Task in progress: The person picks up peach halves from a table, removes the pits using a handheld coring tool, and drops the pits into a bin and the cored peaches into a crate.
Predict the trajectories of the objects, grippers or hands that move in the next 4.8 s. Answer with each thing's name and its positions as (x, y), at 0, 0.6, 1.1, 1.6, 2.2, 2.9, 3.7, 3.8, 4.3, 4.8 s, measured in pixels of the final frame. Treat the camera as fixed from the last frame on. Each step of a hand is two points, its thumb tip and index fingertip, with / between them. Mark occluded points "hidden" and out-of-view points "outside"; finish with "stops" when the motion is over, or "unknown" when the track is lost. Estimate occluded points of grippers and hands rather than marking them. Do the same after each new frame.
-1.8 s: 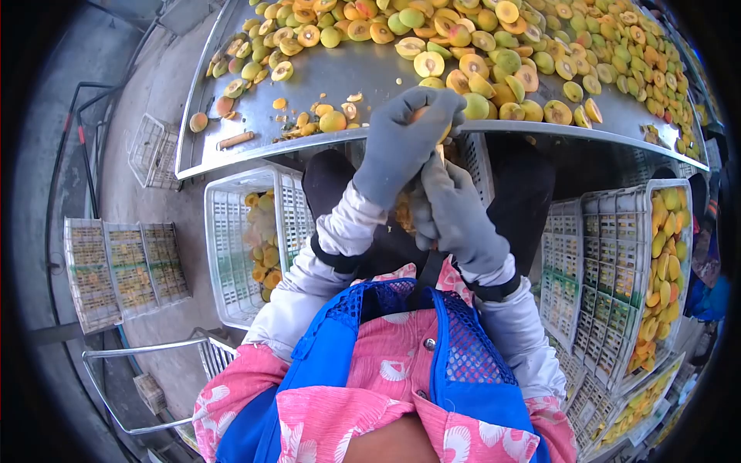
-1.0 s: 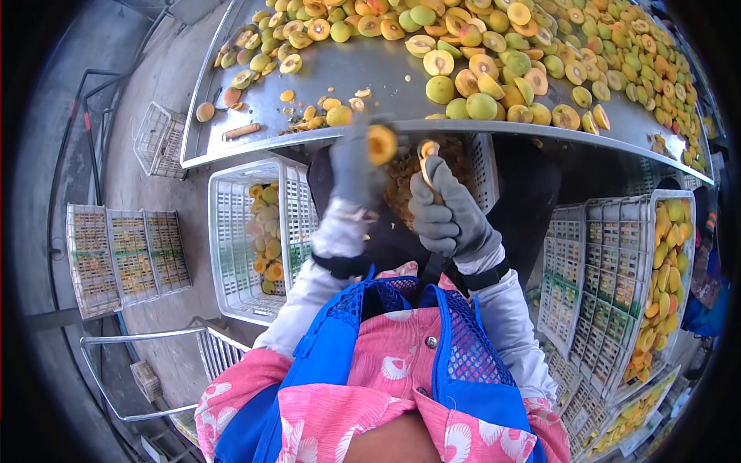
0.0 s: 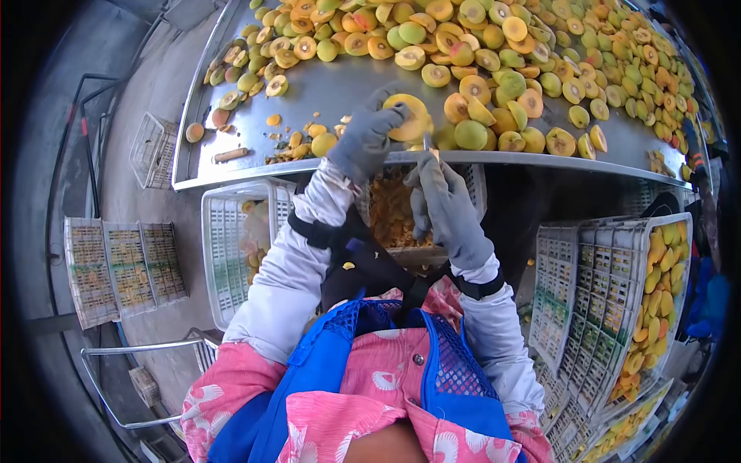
wooden-handled loop coring tool: (430, 150) (414, 181) (412, 208) (410, 230) (384, 220) (439, 187) (398, 190) (394, 192) (390, 208) (375, 146)
yellow-green peach half: (405, 117) (385, 181) (401, 197) (412, 201) (354, 214) hidden hidden hidden hidden hidden
large yellow-orange peach half: hidden hidden (406, 148) (406, 148) (406, 148) (431, 115) (367, 195) (364, 198) (368, 191) (322, 157)
left hand: (409, 118)/(407, 100) (365, 142)/(404, 139) (395, 159)/(422, 161) (419, 170)/(433, 175) (343, 178)/(369, 178) (441, 131)/(426, 116) (351, 180)/(382, 157) (351, 182)/(377, 157) (367, 168)/(385, 160) (307, 143)/(324, 135)
right hand: (427, 162)/(415, 186) (398, 197)/(384, 207) (404, 211)/(394, 247) (407, 212)/(399, 254) (392, 212)/(383, 251) (450, 172)/(429, 202) (381, 212)/(390, 209) (376, 213)/(385, 210) (371, 218)/(365, 236) (377, 151)/(371, 172)

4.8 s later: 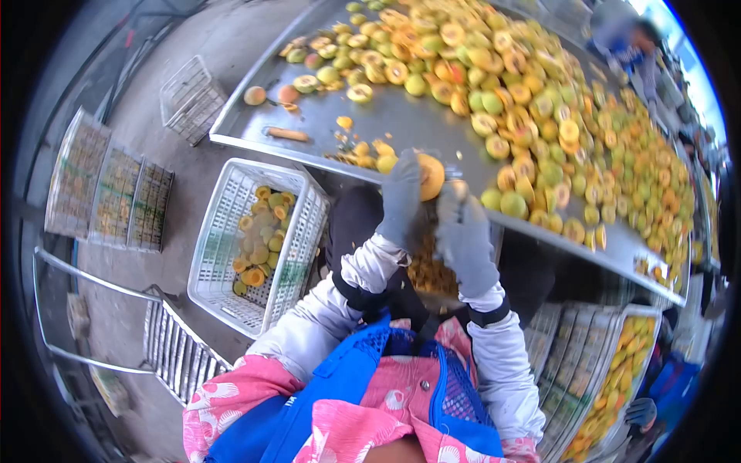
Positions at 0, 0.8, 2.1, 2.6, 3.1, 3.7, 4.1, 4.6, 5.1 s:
coring tool with dark metal head: hidden (323, 48) (449, 173) (434, 186) (429, 189) (422, 192) (413, 192) (416, 188) (407, 178)
large yellow-orange peach half: (426, 176) (234, 106) (350, 138) (410, 155) (411, 155) (402, 142) (403, 142) (406, 134) (417, 133)
left hand: (409, 158)/(422, 158) (223, 115)/(256, 99) (338, 129)/(361, 125) (424, 166)/(416, 135) (422, 165)/(407, 131) (397, 127)/(411, 127) (393, 123)/(407, 131) (401, 123)/(412, 118) (397, 106)/(431, 120)
right hand: (463, 190)/(450, 205) (293, 50)/(296, 39) (403, 165)/(389, 171) (441, 186)/(422, 195) (426, 186)/(417, 195) (405, 183)/(413, 180) (392, 183)/(394, 182) (399, 179)/(392, 189) (406, 168)/(394, 191)

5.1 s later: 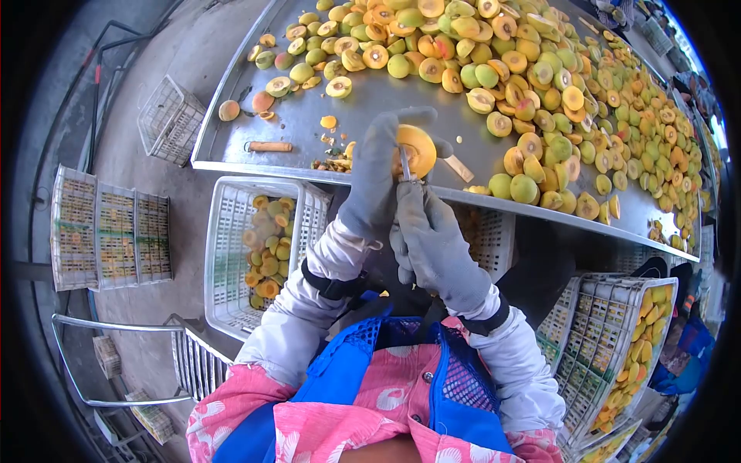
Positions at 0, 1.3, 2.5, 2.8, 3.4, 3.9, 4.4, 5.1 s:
wooden-handled loop coring tool: (457, 167) (457, 167) (457, 167) (457, 167) (457, 167) (451, 160) (451, 165) (476, 227)
coring tool with dark metal head: (406, 176) (411, 188) (360, 92) (360, 68) (289, 42) stops
large yellow-orange peach half: (412, 152) (386, 145) hidden hidden hidden hidden hidden hidden
yellow peach half: hidden hidden (293, 70) (311, 82) (284, 86) (293, 79) (306, 39) (460, 207)
left hand: (382, 118)/(426, 124) (352, 124)/(399, 129) (294, 77)/(289, 61) (315, 88)/(306, 72) (281, 74)/(285, 76) (297, 70)/(287, 73) (297, 30)/(306, 31) (432, 170)/(471, 178)
right hand: (404, 189)/(394, 214) (402, 207)/(397, 238) (315, 85)/(327, 96) (316, 57)/(320, 71) (422, 114)/(425, 115) (446, 158)/(455, 143) (445, 165)/(456, 153) (470, 248)/(464, 250)

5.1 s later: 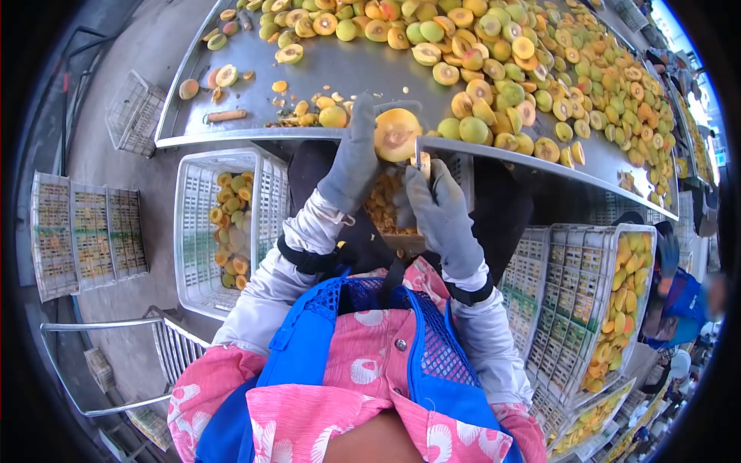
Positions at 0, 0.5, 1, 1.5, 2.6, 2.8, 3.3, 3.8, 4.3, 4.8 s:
wooden-handled loop coring tool: (421, 162) (438, 175) (440, 183) (428, 191) (433, 182) (446, 177) (433, 181) (419, 189) stops
yellow peach half: (396, 134) (436, 166) (448, 172) (439, 169) hidden hidden hidden hidden hidden hidden
pale yellow-green peach half: (426, 53) (426, 53) (426, 53) (426, 53) (429, 51) (401, 72) (401, 177) (412, 176) (416, 172) (429, 175)
left hand: (361, 98)/(406, 108) (421, 136)/(437, 144) (453, 143)/(462, 162) (440, 138)/(447, 157) (428, 66)/(432, 51) (409, 85)/(408, 69) (397, 150)/(414, 147) (383, 136)/(423, 148) (404, 131)/(432, 146) (426, 142)/(443, 161)
right hand: (410, 173)/(406, 178) (430, 196)/(436, 200) (440, 192)/(427, 219) (437, 184)/(436, 217) (441, 175)/(434, 197) (453, 175)/(439, 194) (415, 189)/(416, 193) (411, 203)/(420, 207) (408, 197)/(403, 200) (420, 192)/(414, 234)

